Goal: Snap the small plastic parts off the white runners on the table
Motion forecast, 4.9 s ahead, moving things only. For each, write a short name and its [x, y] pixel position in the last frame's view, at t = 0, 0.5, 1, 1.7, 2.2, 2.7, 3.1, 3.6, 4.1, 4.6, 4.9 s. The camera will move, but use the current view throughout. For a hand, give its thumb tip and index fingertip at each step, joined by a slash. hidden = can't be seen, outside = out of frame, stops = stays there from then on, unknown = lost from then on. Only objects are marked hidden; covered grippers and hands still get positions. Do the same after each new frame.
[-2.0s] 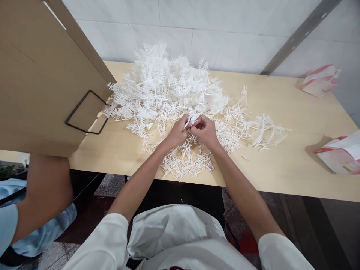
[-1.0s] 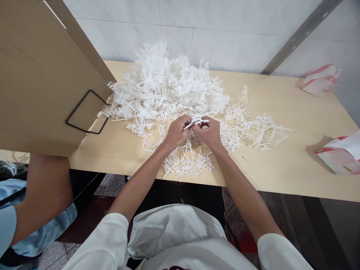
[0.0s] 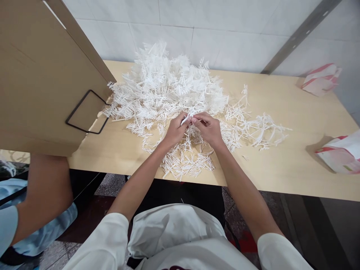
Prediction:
white branched plastic runner: [191, 120] [194, 121] [195, 120] [192, 119] [192, 119] [192, 120] [192, 119] [189, 117] [198, 117] [221, 112] [254, 101]
left hand: [193, 117]/[187, 124] [194, 124]/[189, 129] [195, 122]/[191, 128] [194, 121]/[192, 127] [193, 118]/[190, 125] [191, 122]/[185, 128] [191, 115]/[193, 117] [187, 112]/[187, 111] [184, 110]/[189, 103] [190, 115]/[187, 114] [185, 111]/[182, 97]
right hand: [192, 119]/[191, 120] [195, 125]/[197, 123] [196, 122]/[195, 122] [196, 118]/[196, 120] [194, 119]/[193, 119] [195, 121]/[195, 124] [201, 114]/[202, 123] [194, 118]/[190, 118] [200, 112]/[196, 115] [228, 105]/[215, 102] [255, 107]/[254, 96]

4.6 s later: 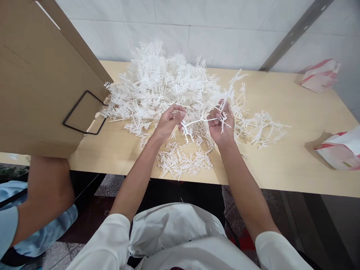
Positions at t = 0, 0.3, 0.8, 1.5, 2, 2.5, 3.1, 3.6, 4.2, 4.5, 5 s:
white branched plastic runner: [218, 111] [251, 99] [269, 113] stops
white plastic runner with leafy parts: hidden hidden [194, 117] [195, 116] [193, 115] [185, 118] [182, 120] [187, 121] [192, 120] stops
left hand: [188, 114]/[185, 114] [183, 110]/[180, 96] [186, 116]/[189, 110] [196, 131]/[197, 116] [187, 123]/[192, 115] [181, 107]/[187, 111] [183, 108]/[179, 108] [190, 115]/[187, 108] [195, 119]/[194, 119] [191, 120]/[191, 124] [193, 116]/[192, 119]
right hand: [225, 103]/[213, 100] [253, 105]/[252, 94] [222, 105]/[218, 101] [199, 110]/[196, 110] [205, 110]/[203, 103] [188, 122]/[187, 111] [185, 124]/[188, 119] [188, 124]/[189, 119] [195, 117]/[195, 114] [192, 119]/[189, 120] [198, 116]/[194, 114]

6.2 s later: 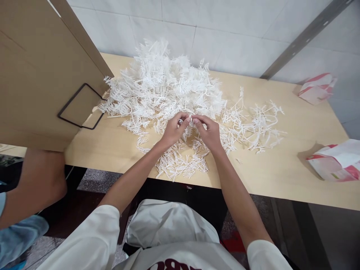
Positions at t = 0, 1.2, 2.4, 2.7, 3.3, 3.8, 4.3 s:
left hand: [192, 118]/[190, 120] [194, 123]/[192, 127] [193, 119]/[189, 122] [188, 121]/[189, 125] [186, 114]/[182, 120] [187, 124]/[185, 126] [188, 117]/[184, 123]
right hand: [194, 120]/[190, 117] [194, 122]/[195, 129] [191, 122]/[191, 121] [190, 124]/[190, 123] [194, 122]/[192, 123] [190, 127]/[188, 127] [200, 126]/[196, 129]

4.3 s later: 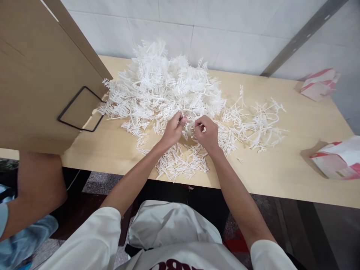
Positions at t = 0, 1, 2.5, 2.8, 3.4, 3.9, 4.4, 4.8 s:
left hand: [186, 117]/[183, 124] [181, 111]/[178, 117] [193, 122]/[193, 120] [194, 125]/[190, 123] [191, 123]/[190, 122] [189, 127]/[189, 128] [189, 127]/[188, 129] [190, 120]/[189, 121]
right hand: [199, 126]/[194, 129] [193, 122]/[190, 127] [194, 122]/[191, 120] [196, 118]/[191, 117] [193, 122]/[191, 120] [194, 126]/[189, 126] [200, 124]/[195, 124] [191, 120]/[189, 118]

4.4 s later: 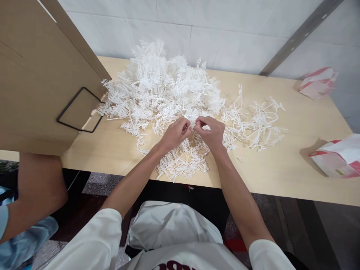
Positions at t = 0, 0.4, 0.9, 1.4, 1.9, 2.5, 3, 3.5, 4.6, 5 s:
white plastic runner with leafy parts: [190, 129] [188, 128] [188, 130] [189, 130] [187, 130] [186, 125] [184, 127] [185, 129] [187, 127] [186, 122]
left hand: [188, 127]/[187, 128] [189, 120]/[188, 121] [186, 128]/[188, 129] [190, 125]/[189, 127] [183, 132]/[190, 132] [178, 119]/[182, 118] [184, 120]/[187, 121] [181, 131]/[187, 129] [181, 124]/[186, 125] [181, 115]/[182, 117]
right hand: [199, 123]/[194, 124] [191, 119]/[188, 118] [192, 128]/[191, 129] [192, 123]/[192, 127] [191, 131]/[196, 133] [195, 123]/[198, 131] [186, 122]/[184, 123] [190, 130]/[192, 131] [196, 127]/[195, 131] [192, 119]/[189, 114]

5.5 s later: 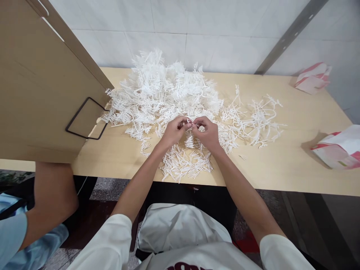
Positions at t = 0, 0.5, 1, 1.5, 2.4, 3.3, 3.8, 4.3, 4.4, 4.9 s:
left hand: [193, 124]/[191, 123] [186, 124]/[189, 125] [191, 126]/[192, 127] [188, 128]/[189, 130] [194, 125]/[191, 127] [186, 134]/[193, 136] [188, 120]/[187, 122] [190, 125]/[192, 124] stops
right hand: [193, 126]/[193, 124] [189, 125]/[187, 125] [193, 124]/[191, 125] [200, 124]/[197, 127] [193, 123]/[194, 126] [195, 133]/[197, 132] [202, 118]/[201, 121] [192, 125]/[190, 123] [193, 127]/[191, 124] [196, 127]/[194, 124]

